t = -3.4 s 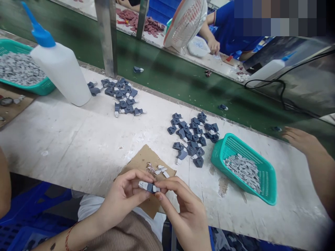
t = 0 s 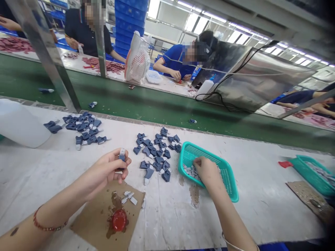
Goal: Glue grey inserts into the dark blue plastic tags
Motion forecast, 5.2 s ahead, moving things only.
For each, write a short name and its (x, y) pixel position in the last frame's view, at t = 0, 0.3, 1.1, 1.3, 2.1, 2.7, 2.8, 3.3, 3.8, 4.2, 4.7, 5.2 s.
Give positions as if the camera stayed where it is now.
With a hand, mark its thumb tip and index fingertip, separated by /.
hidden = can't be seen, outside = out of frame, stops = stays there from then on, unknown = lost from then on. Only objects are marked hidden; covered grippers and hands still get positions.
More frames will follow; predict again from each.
dark blue plastic tag: (121, 159) (107, 191) (125, 206) (107, 214) (67, 208) (56, 221) (55, 222) (67, 220) (63, 223) (59, 227) (62, 227) (92, 201)
small grey insert: hidden hidden (162, 192) (143, 200) (123, 215) (113, 222) (113, 220) (111, 217) (111, 214) (100, 220) (103, 221) hidden
left hand: (132, 164)/(128, 159) (132, 179)/(122, 188) (159, 196)/(161, 199) (145, 198)/(145, 211) (92, 204)/(103, 189) (87, 210)/(102, 202) (88, 211)/(102, 201) (93, 214)/(101, 207) (96, 216)/(102, 208) (100, 220)/(103, 211) (99, 220)/(102, 209) (117, 198)/(124, 190)
right hand: (191, 160)/(193, 160) (191, 158)/(194, 158) (163, 182)/(167, 174) (147, 192)/(149, 184) (126, 218)/(124, 217) (116, 222)/(112, 227) (116, 222)/(113, 226) (115, 219)/(112, 225) (112, 217)/(110, 220) (105, 221)/(99, 223) (112, 208)/(106, 205) (120, 189)/(114, 182)

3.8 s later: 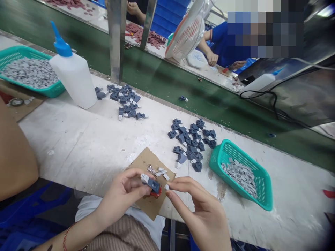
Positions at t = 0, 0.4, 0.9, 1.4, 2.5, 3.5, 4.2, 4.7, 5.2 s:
dark blue plastic tag: (151, 183) (152, 186) (156, 187) (175, 174) hidden hidden (89, 60) stops
dark blue plastic tag: (183, 99) (183, 99) (183, 99) (183, 99) (158, 83) (187, 182) (146, 189) (133, 181) (137, 182)
small grey insert: (167, 187) (158, 188) (162, 190) hidden hidden hidden hidden hidden hidden
small grey insert: hidden hidden hidden hidden hidden (192, 185) (169, 188) (157, 190) (157, 188)
left hand: (153, 184)/(154, 179) (156, 188)/(157, 182) (158, 188)/(158, 180) (179, 176)/(178, 170) (159, 84)/(158, 81) (194, 185)/(186, 191) (166, 188)/(163, 190) (133, 177)/(142, 167) (144, 181)/(148, 176)
right hand: (168, 189)/(167, 191) (163, 191)/(158, 190) (174, 183)/(163, 178) (178, 168)/(165, 160) (232, 166)/(226, 165) (189, 188)/(187, 179) (167, 198)/(160, 190) (161, 192)/(157, 194) (161, 190)/(157, 195)

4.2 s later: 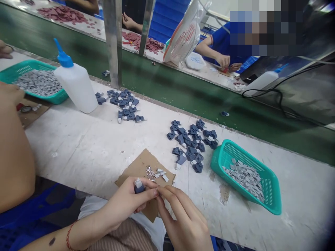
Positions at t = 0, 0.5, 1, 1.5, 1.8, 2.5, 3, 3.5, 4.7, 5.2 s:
white glue bottle with blue nozzle: (76, 85) (76, 85) (76, 85) (76, 85) (76, 85) (76, 85) (76, 85) (76, 85) (76, 85) (84, 124)
dark blue plastic tag: (139, 186) (128, 180) (133, 181) (144, 183) (147, 186) (151, 189) (179, 169) (161, 87) (112, 76) (112, 76)
small grey insert: (165, 188) (154, 190) (155, 189) (155, 188) (154, 189) (158, 194) hidden hidden hidden hidden
left hand: (161, 187)/(160, 190) (130, 176)/(140, 168) (140, 181)/(145, 176) (146, 186)/(148, 179) (149, 189)/(152, 182) (153, 195)/(157, 185) (182, 170)/(188, 165) (163, 87)/(160, 86) (109, 82)/(74, 53) (98, 120)/(75, 106)
right hand: (163, 197)/(156, 190) (158, 193)/(154, 194) (158, 191)/(154, 196) (159, 190)/(156, 193) (156, 190)/(155, 192) (163, 183)/(156, 177) (191, 162)/(174, 155) (272, 195)/(261, 189) (226, 166)/(223, 166) (215, 192)/(205, 183)

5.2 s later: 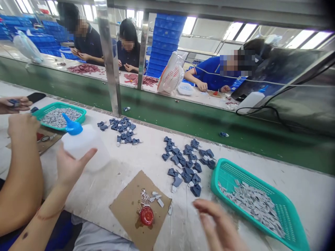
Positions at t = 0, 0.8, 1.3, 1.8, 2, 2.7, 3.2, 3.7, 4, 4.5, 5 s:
white glue bottle with blue nozzle: (86, 148) outside outside (82, 189) (76, 142) (91, 127) (101, 128) stops
dark blue plastic tag: (224, 135) (224, 135) (224, 135) (224, 135) (224, 135) (224, 135) (224, 135) (176, 120) (173, 118) (157, 145) (124, 193)
left hand: (96, 145)/(81, 135) outside outside (89, 188)/(85, 175) (94, 141)/(70, 130) (101, 124)/(87, 117) (114, 131)/(93, 115) (176, 122)/(176, 118) (174, 119)/(173, 118) (154, 143)/(157, 142) (125, 194)/(125, 190)
right hand: (201, 214)/(194, 204) outside outside (215, 238)/(204, 226) (233, 193)/(227, 189) (218, 181)/(218, 182) (227, 179)/(227, 179) (233, 186)/(227, 187) (234, 186)/(227, 185) (231, 186)/(231, 188) (153, 215)/(147, 219)

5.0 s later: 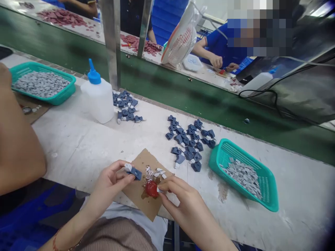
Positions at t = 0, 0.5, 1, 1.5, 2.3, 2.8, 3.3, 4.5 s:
dark blue plastic tag: (134, 172) (137, 182) (142, 185) (143, 183) (166, 174) (208, 132) (171, 89) (158, 85)
dark blue plastic tag: (247, 121) (247, 121) (247, 121) (247, 121) (247, 121) (247, 121) (247, 121) (274, 97)
small grey insert: (159, 190) (155, 187) (149, 186) (150, 184) (168, 178) hidden hidden hidden
left hand: (135, 173)/(133, 168) (139, 184)/(138, 178) (146, 188)/(146, 182) (148, 185)/(148, 180) (169, 177)/(166, 174) (185, 137)/(183, 133) (164, 89)/(161, 87) (197, 104)/(201, 106)
right hand: (163, 190)/(158, 194) (159, 188)/(155, 193) (154, 186)/(150, 191) (155, 185)/(148, 187) (169, 165)/(155, 164) (227, 157)/(210, 155) (224, 157)/(218, 155) (230, 162)/(224, 163)

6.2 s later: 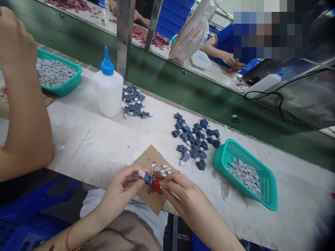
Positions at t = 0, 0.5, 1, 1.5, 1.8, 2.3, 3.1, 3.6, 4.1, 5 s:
dark blue plastic tag: (146, 178) (156, 180) (156, 180) (171, 174) (197, 145) (189, 81) (198, 79) stops
dark blue plastic tag: (237, 119) (237, 119) (237, 119) (237, 119) (237, 119) (237, 119) (233, 100) (241, 96) (243, 113) (168, 158)
small grey insert: (161, 185) (163, 182) (162, 182) (172, 177) (175, 152) hidden hidden hidden hidden hidden
left hand: (146, 178)/(150, 173) (157, 182)/(160, 176) (158, 181)/(160, 175) (170, 178)/(172, 173) (173, 149)/(175, 141) (170, 89)/(167, 88) (205, 108)/(207, 105) (197, 102)/(195, 100) (205, 116)/(199, 119) (172, 160)/(166, 157)
right hand: (165, 186)/(159, 191) (168, 183)/(163, 183) (167, 181)/(161, 176) (172, 166)/(161, 161) (217, 166)/(197, 159) (230, 158)/(223, 157) (232, 162)/(228, 165) (231, 161)/(226, 163) (229, 160)/(225, 163) (232, 159)/(224, 161)

